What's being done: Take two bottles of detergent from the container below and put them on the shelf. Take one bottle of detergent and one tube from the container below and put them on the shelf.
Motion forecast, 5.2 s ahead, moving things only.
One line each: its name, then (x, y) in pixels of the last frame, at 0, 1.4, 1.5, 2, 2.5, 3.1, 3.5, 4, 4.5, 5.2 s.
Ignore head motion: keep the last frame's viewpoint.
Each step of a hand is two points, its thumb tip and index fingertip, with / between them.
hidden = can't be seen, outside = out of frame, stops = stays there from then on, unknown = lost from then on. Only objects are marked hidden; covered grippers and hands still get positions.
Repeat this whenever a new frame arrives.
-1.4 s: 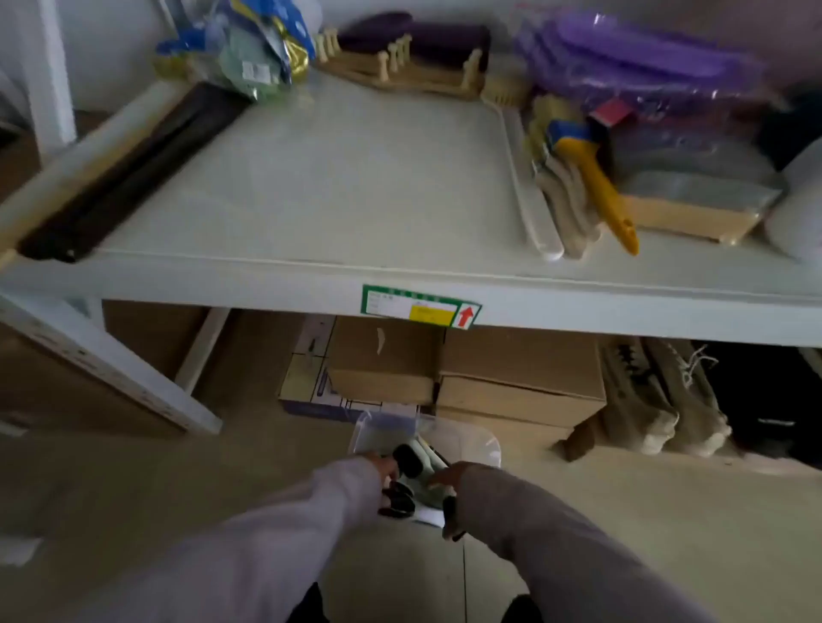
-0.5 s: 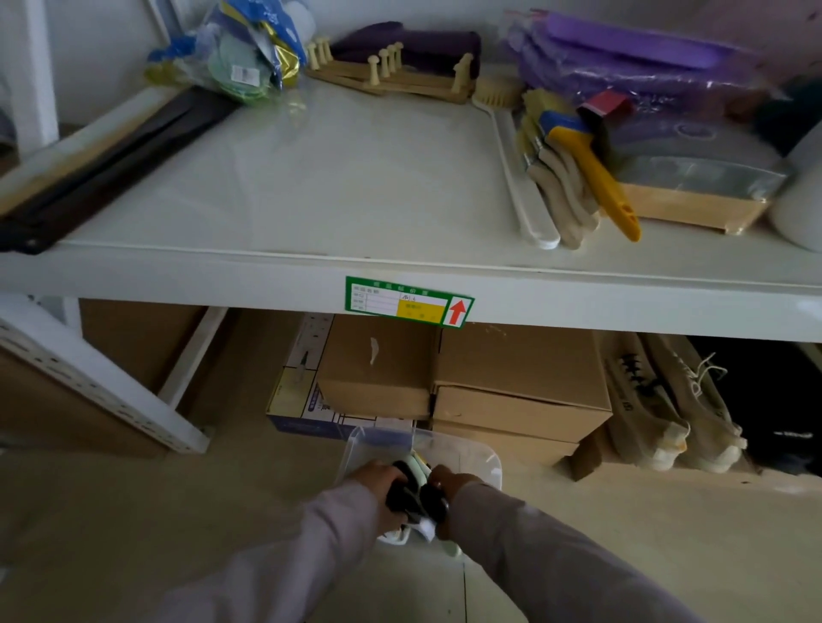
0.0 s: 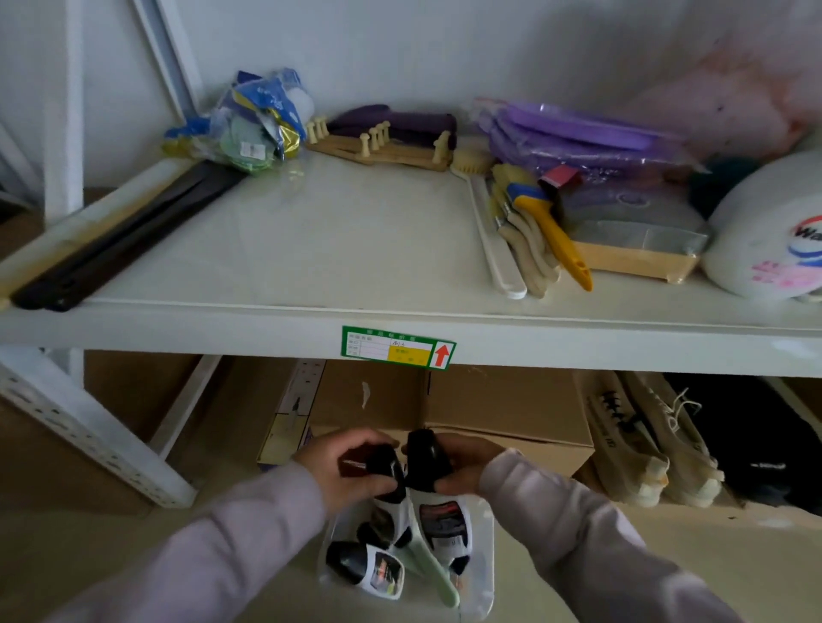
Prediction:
white detergent bottle with black cap: (389, 504) (403, 164) (403, 162) (401, 146) stops
white detergent bottle with black cap: (439, 507) (455, 159) (455, 158) (457, 147) stops
white detergent bottle with black cap: (367, 568) (367, 568) (367, 568) (367, 568) (367, 568) (381, 566) (383, 564) (374, 547) (386, 446) (318, 157)
white, yellow and black tube: (432, 525) (432, 525) (432, 525) (432, 525) (432, 525) (432, 525) (424, 516) (416, 507) (436, 435) (438, 175)
left hand: (402, 490)/(400, 451) (412, 114)/(384, 68) (407, 109)/(368, 54) (390, 183)/(413, 138) (405, 438)/(420, 443) (368, 557)/(376, 528) (362, 559)/(367, 532) (379, 537)/(388, 498) (388, 460)/(403, 411) (288, 95)/(271, 28)
right hand: (408, 497)/(404, 439) (460, 138)/(471, 80) (461, 137)/(480, 71) (444, 162)/(440, 123) (429, 374)/(416, 370) (445, 511)/(424, 501) (440, 537)/(436, 501) (437, 524)/(436, 499) (443, 467)/(433, 429) (412, 212)/(419, 166)

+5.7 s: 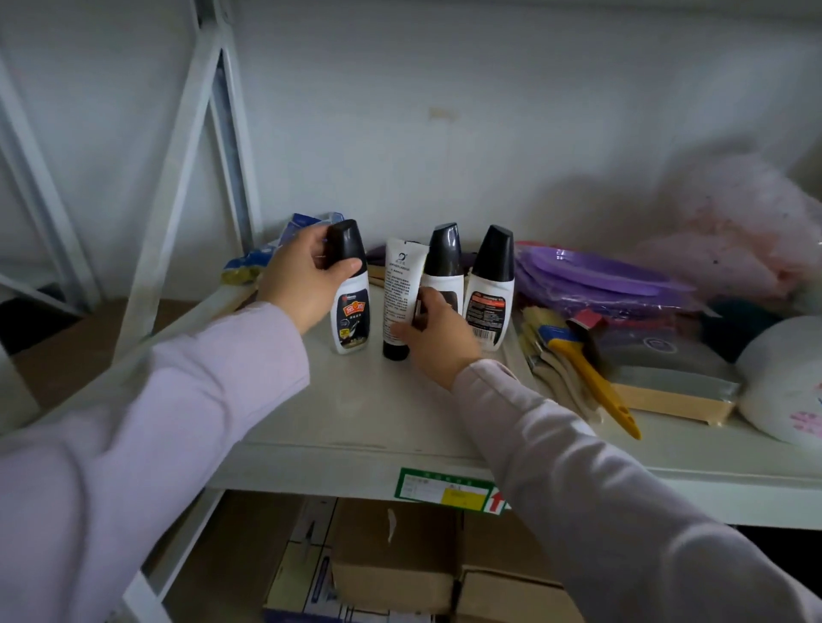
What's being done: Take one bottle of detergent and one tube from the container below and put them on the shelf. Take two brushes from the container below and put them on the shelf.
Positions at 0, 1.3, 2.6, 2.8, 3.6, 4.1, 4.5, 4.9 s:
green brush with orange loop: hidden hidden outside outside outside (436, 499) (412, 397) (391, 406)
green brush with black bristles: hidden hidden outside outside outside (491, 513) (463, 409) (442, 403)
left hand: (360, 262)/(344, 230) (457, 419)/(453, 397) outside outside outside (455, 561)/(446, 555) (418, 396)/(403, 389) (398, 390)/(391, 380)
right hand: (394, 324)/(405, 299) (455, 431)/(457, 390) outside outside outside (489, 563)/(477, 539) (454, 399)/(465, 375) (431, 386)/(452, 370)

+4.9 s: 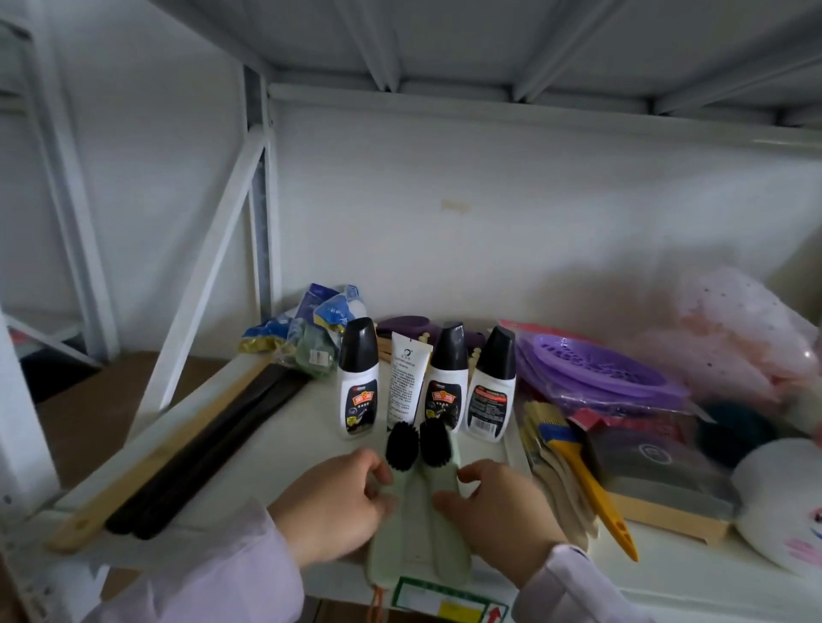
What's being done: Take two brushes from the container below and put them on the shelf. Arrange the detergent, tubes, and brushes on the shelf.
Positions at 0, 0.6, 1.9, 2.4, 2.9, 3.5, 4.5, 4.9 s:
white detergent bottle with black cap: (446, 382) (446, 382) (402, 350) stops
white detergent bottle with black cap: (491, 388) (491, 388) (491, 388) (491, 388) (490, 390) (451, 370) (457, 370) (460, 370)
white detergent bottle with black cap: (358, 380) (358, 380) (342, 358) stops
white, yellow and black tube: (407, 382) (407, 382) (407, 382) (407, 382) (408, 387) (392, 380) (381, 382) (385, 382)
left hand: (401, 487)/(395, 476) (354, 358)/(339, 346) (344, 369)/(341, 358) (328, 352)/(320, 312) (405, 410)/(404, 372) (405, 398)/(389, 370) (401, 401)/(384, 380) (402, 406)/(387, 379)
right hand: (433, 484)/(454, 464) (477, 316)/(468, 298) (400, 328)/(391, 302) (452, 298)/(448, 241) (489, 419)/(482, 381) (433, 400)/(439, 388) (438, 404)/(452, 379) (440, 404)/(457, 381)

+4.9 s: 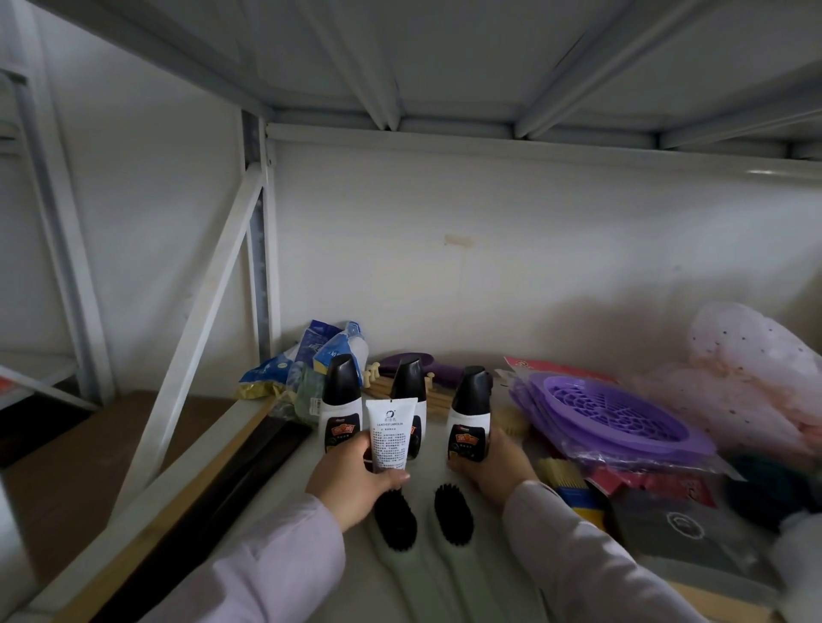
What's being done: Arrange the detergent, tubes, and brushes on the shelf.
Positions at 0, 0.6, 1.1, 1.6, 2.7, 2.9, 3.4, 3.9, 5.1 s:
white, yellow and black tube: (390, 439) (473, 416) (510, 465) (503, 472) stops
green brush with orange loop: (406, 559) (406, 559) (406, 559) (416, 581) (369, 549) (374, 546) (371, 534) (371, 536) (359, 528)
green brush with black bristles: (462, 555) (462, 555) (462, 555) (462, 555) (436, 529) stops
left hand: (409, 471)/(393, 438) (481, 446)/(487, 402) (457, 529)/(458, 481) (429, 546)/(427, 501) (391, 531)/(359, 450) (403, 587)/(379, 504) outside/(388, 592) outside/(384, 588) (364, 613)/(361, 586)
right hand: (448, 463)/(465, 434) (485, 470)/(474, 411) (484, 508)/(503, 472) (492, 515)/(521, 520) (392, 612)/(421, 593) outside/(413, 590) outside/(412, 614) outside outside/(427, 590)

